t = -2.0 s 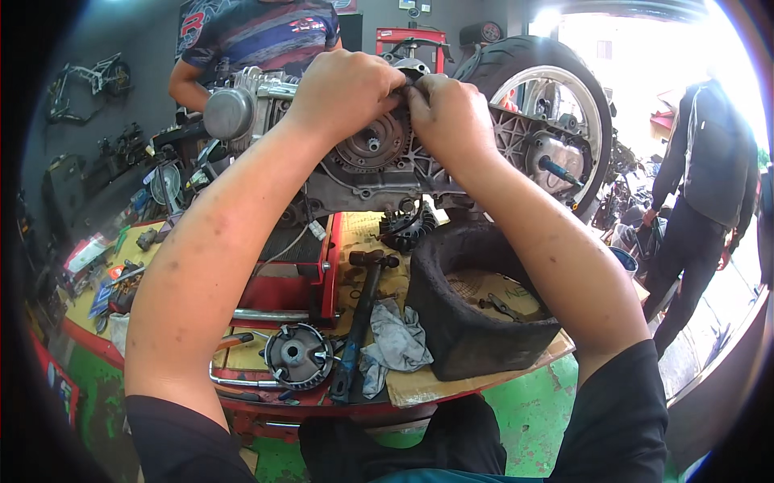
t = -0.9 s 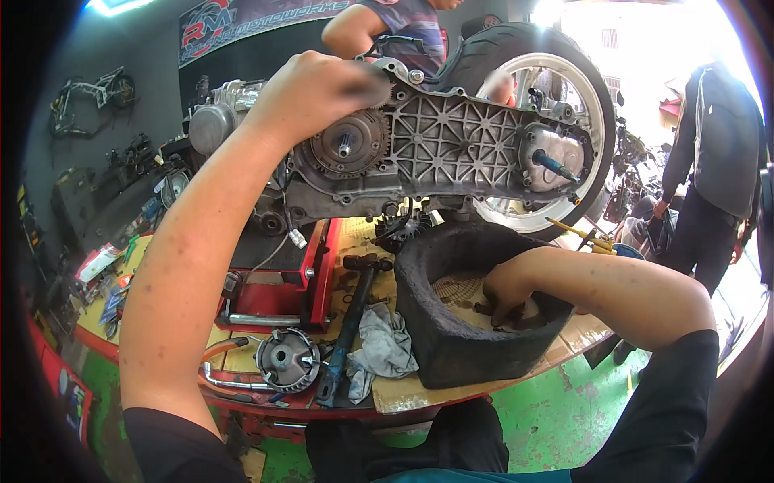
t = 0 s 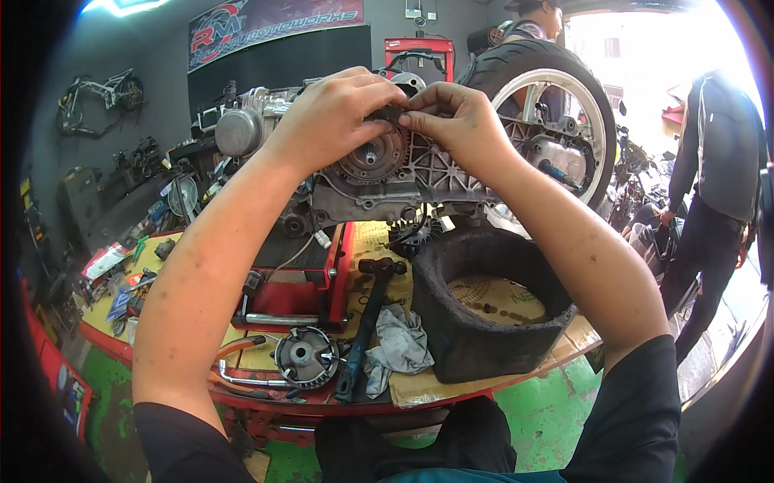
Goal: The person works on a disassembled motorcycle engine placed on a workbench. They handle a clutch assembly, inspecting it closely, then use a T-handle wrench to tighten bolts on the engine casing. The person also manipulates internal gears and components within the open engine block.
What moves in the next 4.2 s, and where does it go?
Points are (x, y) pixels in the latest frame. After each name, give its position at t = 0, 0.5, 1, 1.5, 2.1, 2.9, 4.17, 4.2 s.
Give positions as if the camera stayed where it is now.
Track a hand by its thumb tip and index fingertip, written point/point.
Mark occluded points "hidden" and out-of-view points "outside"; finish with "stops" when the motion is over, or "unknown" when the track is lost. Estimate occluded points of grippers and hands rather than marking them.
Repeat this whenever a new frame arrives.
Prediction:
left hand: (386, 126)/(396, 100) (382, 113)/(386, 100) (371, 111)/(369, 114) (368, 112)/(362, 115) (367, 111)/(376, 104) (373, 98)/(382, 88) (376, 109)/(378, 95) (376, 110)/(376, 97)
right hand: (402, 121)/(407, 114) (426, 131)/(431, 106) (421, 122)/(427, 113) (422, 121)/(427, 113) (426, 132)/(429, 118) (425, 116)/(422, 98) (410, 125)/(415, 105) (408, 125)/(413, 103)

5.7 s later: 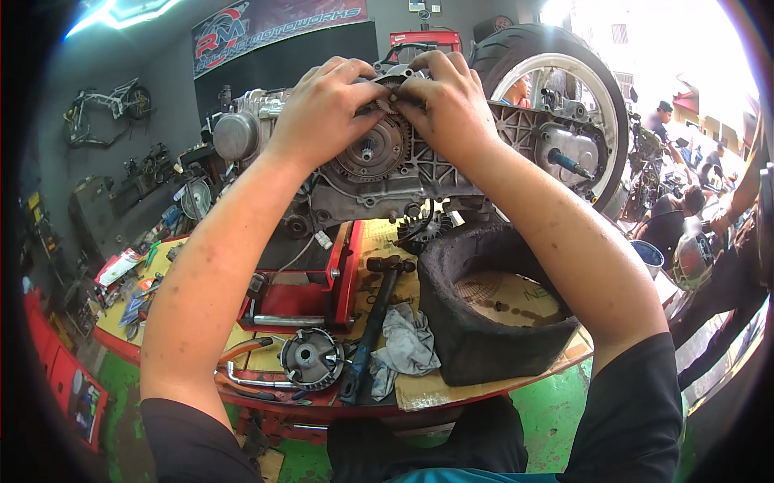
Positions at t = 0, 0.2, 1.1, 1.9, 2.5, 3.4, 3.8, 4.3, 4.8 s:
small metal retainer plate: (388, 103) (391, 99) (406, 96) hidden hidden hidden hidden (395, 94) (406, 95)
small dark bolt: hidden hidden hidden (517, 329) (517, 329) (517, 329) (512, 325) (496, 273) (450, 141)
left hand: (373, 114)/(381, 93) (379, 108)/(383, 89) (384, 102)/(386, 93) (372, 103)/(373, 88) unknown
right hand: (401, 105)/(403, 91) (403, 105)/(405, 90) (462, 119)/(455, 102) (523, 272)/(519, 261) (505, 310)/(492, 309) (519, 305)/(508, 295) (519, 336)/(518, 328) (502, 285)/(495, 280) (458, 152)/(455, 136)

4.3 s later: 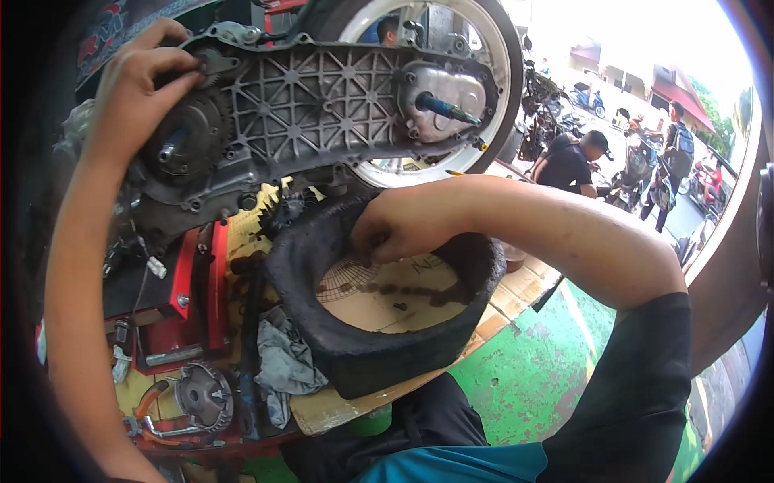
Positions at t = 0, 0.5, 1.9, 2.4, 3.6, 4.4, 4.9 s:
small dark bolt: (368, 257) (264, 105) hidden hidden hidden hidden hidden
left hand: (185, 76)/(182, 59) (204, 72)/(204, 61) (218, 62)/(217, 57) (203, 70)/(200, 59) (197, 72)/(195, 59) (190, 70)/(187, 54) (158, 81)/(161, 64)
right hand: (381, 268)/(374, 261) (283, 117)/(279, 97) (268, 69)/(278, 59) (262, 79)/(266, 76) (245, 83)/(251, 81) (252, 61)/(255, 57) (249, 47)/(249, 46)

